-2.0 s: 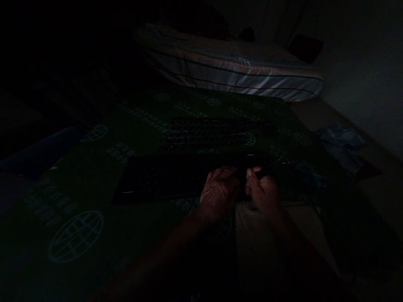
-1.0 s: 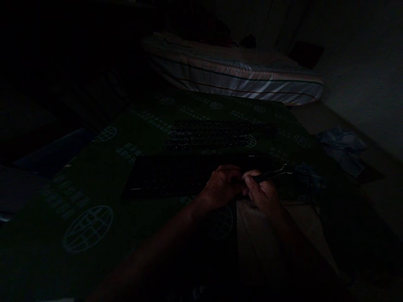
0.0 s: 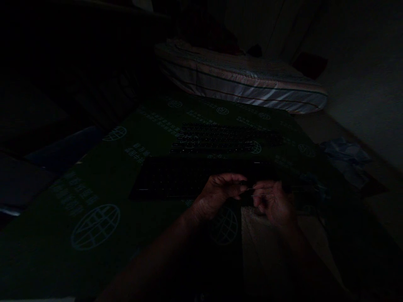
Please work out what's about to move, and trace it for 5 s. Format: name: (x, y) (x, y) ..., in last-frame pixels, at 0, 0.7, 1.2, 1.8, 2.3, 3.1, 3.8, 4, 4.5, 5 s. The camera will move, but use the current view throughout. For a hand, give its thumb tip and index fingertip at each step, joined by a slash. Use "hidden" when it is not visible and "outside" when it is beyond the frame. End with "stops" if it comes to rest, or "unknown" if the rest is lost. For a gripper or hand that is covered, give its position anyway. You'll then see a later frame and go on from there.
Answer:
black-handled wire keycap puller: (271, 189) (269, 188) (264, 179) (263, 145) stops
small black keycap: (244, 184) (244, 187) (247, 177) (256, 149) stops
left hand: (246, 188)/(246, 181) (242, 189)/(246, 175) (241, 185)/(241, 170) (235, 180)/(236, 175) (234, 180)/(236, 177) (237, 180)/(237, 177) (236, 181)/(238, 177) (237, 181)/(238, 177) (237, 179)/(238, 177) (234, 176)/(235, 174)
right hand: (276, 181)/(255, 189) (254, 189)/(248, 181) (252, 180)/(246, 174) (258, 151)/(256, 147) (262, 151)/(260, 147) (260, 151)/(257, 147) stops

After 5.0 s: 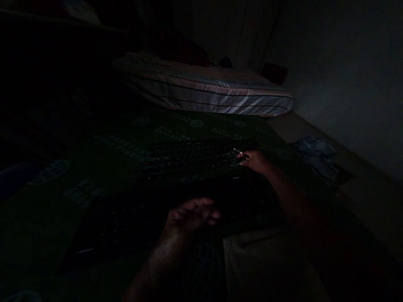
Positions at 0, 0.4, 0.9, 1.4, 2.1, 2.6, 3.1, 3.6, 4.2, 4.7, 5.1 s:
black-handled wire keycap puller: (245, 156) (248, 154) (254, 162) (262, 174) (251, 162) (240, 157) (240, 157) (263, 150) stops
left hand: (210, 210)/(212, 204) (199, 203)/(201, 198) (192, 201)/(193, 196) (168, 192)/(171, 190) (175, 196)/(175, 190) (173, 192)/(175, 189) (175, 193)/(176, 189) (173, 196)/(172, 190) (179, 195)/(180, 191) stops
right hand: (241, 164)/(237, 158) (243, 161)/(242, 157) (246, 167)/(244, 167) (250, 177)/(248, 177) (245, 168)/(242, 164) (237, 165)/(235, 160) (236, 165)/(234, 160) (256, 145)/(249, 151) stops

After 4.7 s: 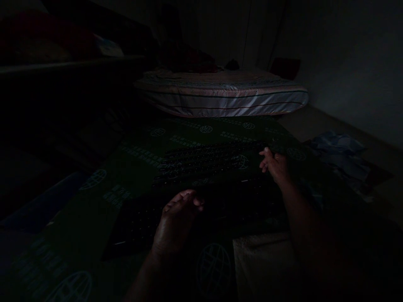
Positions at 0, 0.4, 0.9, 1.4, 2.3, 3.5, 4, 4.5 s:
right hand: (266, 148)/(259, 155) (265, 149)/(259, 156) (265, 149)/(258, 156) (264, 149)/(258, 157) (263, 150)/(257, 158) (262, 152)/(257, 160) (262, 152)/(256, 159) (271, 141)/(260, 157)

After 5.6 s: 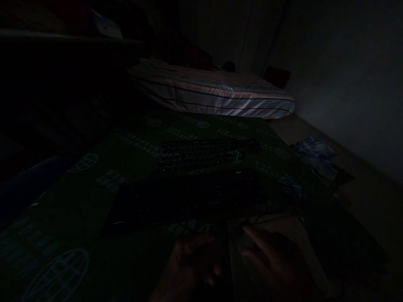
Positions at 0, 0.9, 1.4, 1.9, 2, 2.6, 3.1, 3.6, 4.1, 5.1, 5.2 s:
black-handled wire keycap puller: (252, 228) (253, 206) (248, 198) (248, 196) (248, 195) (254, 196) (257, 194) (262, 194) (244, 201) hidden hidden
small black keycap: hidden hidden hidden hidden hidden hidden hidden (233, 195) (227, 193) (247, 158) (247, 158)
left hand: (221, 241)/(220, 266) (235, 267)/(238, 257) (236, 253)/(236, 246) (233, 207)/(235, 201) (235, 206)/(236, 200) (237, 205)/(236, 202) (236, 201)/(239, 199) (232, 201)/(231, 190) (228, 195)/(224, 192) stops
right hand: (249, 246)/(241, 237) (249, 199)/(253, 213) (234, 197)/(240, 208) (237, 196)/(238, 200) (237, 195)/(237, 199) (242, 194)/(246, 197) (245, 191)/(247, 195) (251, 188)/(248, 193) (233, 201)/(226, 192) (248, 160)/(247, 158) (247, 161)/(246, 158)

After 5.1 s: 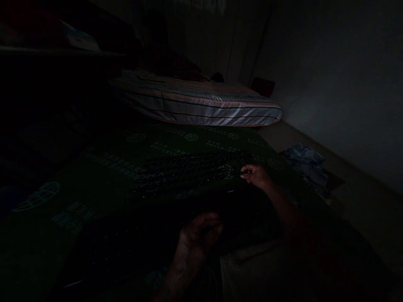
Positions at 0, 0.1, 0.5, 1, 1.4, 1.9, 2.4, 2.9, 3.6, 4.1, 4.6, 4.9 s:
black-handled wire keycap puller: hidden hidden hidden hidden hidden hidden hidden (257, 211) hidden hidden (241, 222) (244, 222)
left hand: (221, 227)/(217, 219) (220, 227)/(218, 220) (220, 228)/(217, 221) (220, 229)/(219, 222) (220, 229)/(218, 222) (221, 230)/(219, 222) (218, 224)/(217, 220) (219, 224)/(218, 220) (220, 225)/(220, 221) (221, 227)/(222, 222) (223, 229)/(225, 225) (228, 234)/(233, 227)
right hand: (242, 176)/(241, 173) (241, 176)/(240, 173) (240, 176)/(238, 172) (240, 175)/(237, 171) (240, 175)/(237, 171) (240, 175)/(237, 171) (248, 162)/(246, 171) (251, 201)/(249, 210) (232, 227)/(237, 233) (227, 234)/(234, 237) (229, 226)/(235, 231) (233, 221)/(234, 224)

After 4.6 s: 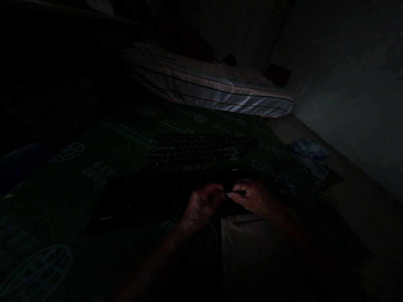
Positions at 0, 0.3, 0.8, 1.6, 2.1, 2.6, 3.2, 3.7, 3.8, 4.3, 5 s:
black-handled wire keycap puller: (241, 193) (242, 194) (244, 197) (251, 195) (262, 189) (251, 195) hidden hidden hidden hidden hidden
small black keycap: hidden hidden hidden hidden (233, 190) (232, 189) (228, 187) (229, 187) (234, 185) (252, 160) (247, 157)
left hand: (224, 195)/(226, 193) (227, 201)/(233, 196) (231, 200)/(235, 193) (233, 196)/(236, 195) (230, 195)/(231, 191) (230, 192)/(225, 189) (229, 188)/(225, 190) (228, 187)/(227, 188) (226, 186)/(227, 187) (223, 183)/(223, 185) (225, 187)/(225, 190)
right hand: (230, 194)/(234, 200) (233, 192)/(234, 195) (237, 193)/(236, 194) (239, 191)/(241, 197) (250, 182)/(249, 188) (242, 192)/(236, 185) (230, 193)/(227, 187) (232, 192)/(230, 189) (237, 187)/(235, 183) (253, 164)/(253, 160) (248, 161)/(248, 157)

